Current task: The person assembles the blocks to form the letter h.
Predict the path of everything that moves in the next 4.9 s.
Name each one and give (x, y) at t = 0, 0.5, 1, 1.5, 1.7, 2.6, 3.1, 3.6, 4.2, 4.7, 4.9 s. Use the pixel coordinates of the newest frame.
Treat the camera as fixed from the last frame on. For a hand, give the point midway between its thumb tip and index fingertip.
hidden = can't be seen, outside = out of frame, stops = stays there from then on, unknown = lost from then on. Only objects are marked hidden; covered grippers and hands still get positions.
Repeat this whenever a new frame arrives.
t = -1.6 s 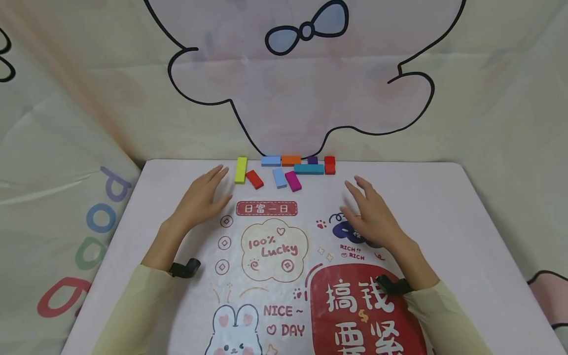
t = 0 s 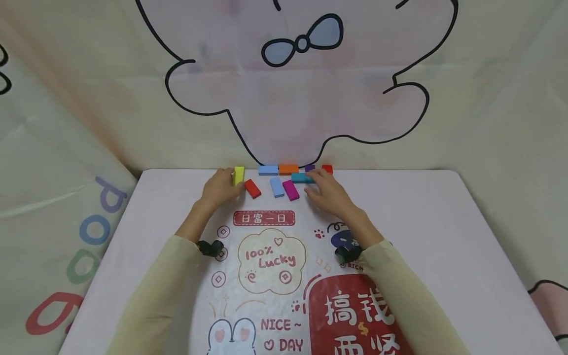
long yellow block: (239, 177) (239, 176) (239, 174) (237, 175) (237, 176) (237, 182) (239, 196) (242, 219) (242, 257) (249, 273) (250, 280)
long teal block: (303, 178) (300, 178) (298, 178) (299, 183) (298, 184) (300, 181) (300, 181) (299, 194) (294, 209) (293, 217) (292, 221)
left hand: (241, 176) (241, 177) (243, 178) (240, 179) (239, 180) (241, 184) (243, 198) (244, 222) (246, 259) (258, 269) (257, 278)
right hand: (308, 181) (303, 180) (301, 180) (302, 183) (303, 183) (306, 180) (306, 182) (302, 195) (299, 210) (297, 219) (294, 223)

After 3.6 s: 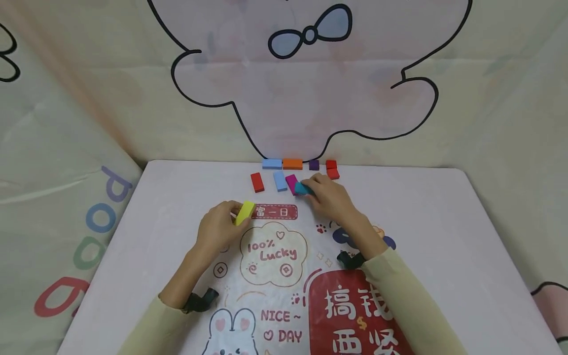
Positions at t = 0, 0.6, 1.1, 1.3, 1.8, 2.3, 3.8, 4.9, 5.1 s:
long yellow block: (245, 212) (245, 250) (252, 266) (252, 273) (257, 280) (260, 283) (258, 292) (264, 294) (262, 285)
long teal block: (303, 188) (298, 204) (296, 211) (296, 215) (296, 225) (300, 225) (308, 233) (302, 231) (299, 229)
left hand: (247, 216) (249, 253) (260, 262) (259, 271) (267, 278) (270, 281) (266, 294) (273, 297) (271, 289)
right hand: (306, 190) (302, 205) (301, 214) (298, 218) (297, 226) (298, 226) (306, 237) (301, 237) (299, 236)

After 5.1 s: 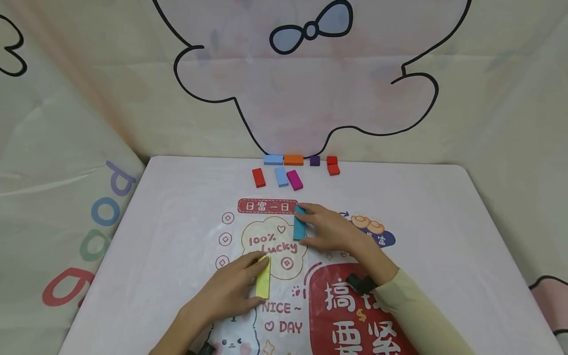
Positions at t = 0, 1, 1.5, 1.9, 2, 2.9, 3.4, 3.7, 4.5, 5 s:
long teal block: (300, 224) (296, 222) (288, 223) (280, 227) (277, 228) (267, 235) stops
right hand: (300, 230) (296, 226) (288, 229) (279, 232) (276, 233) (267, 242) stops

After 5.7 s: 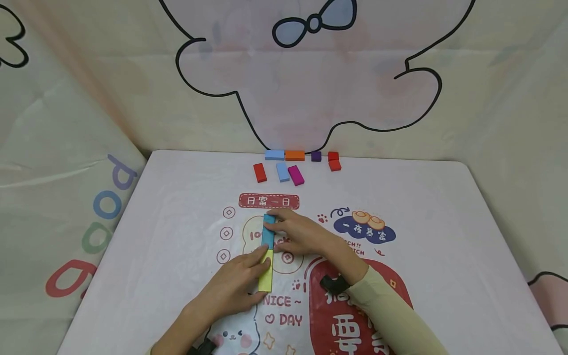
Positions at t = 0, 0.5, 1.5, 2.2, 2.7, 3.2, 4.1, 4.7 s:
right hand: (271, 238) (270, 238) (272, 234) (272, 228) (273, 217) (273, 205) (281, 180) (281, 175)

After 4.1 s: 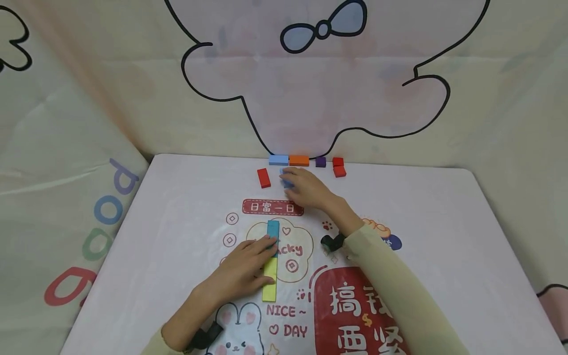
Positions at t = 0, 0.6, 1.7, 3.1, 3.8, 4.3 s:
light blue block: (287, 178) (286, 179) (279, 194) (274, 210) stops
right hand: (286, 185) (286, 180) (279, 195) (274, 214) stops

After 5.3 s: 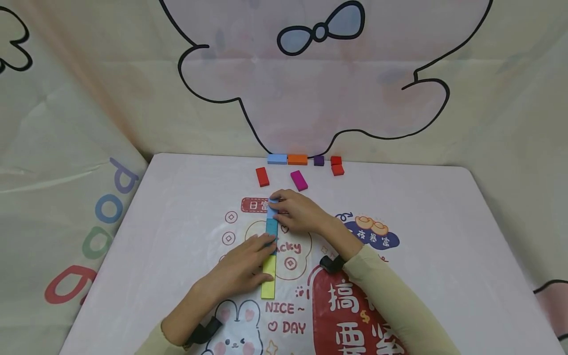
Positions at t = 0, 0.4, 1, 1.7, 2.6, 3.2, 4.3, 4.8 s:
light blue block: (277, 159) (277, 159) (277, 159) (277, 159) (275, 161) (273, 165) (275, 171) (276, 173)
right hand: (273, 212) (272, 212) (275, 198) (279, 181) (280, 164) (278, 169) (275, 173) (278, 175)

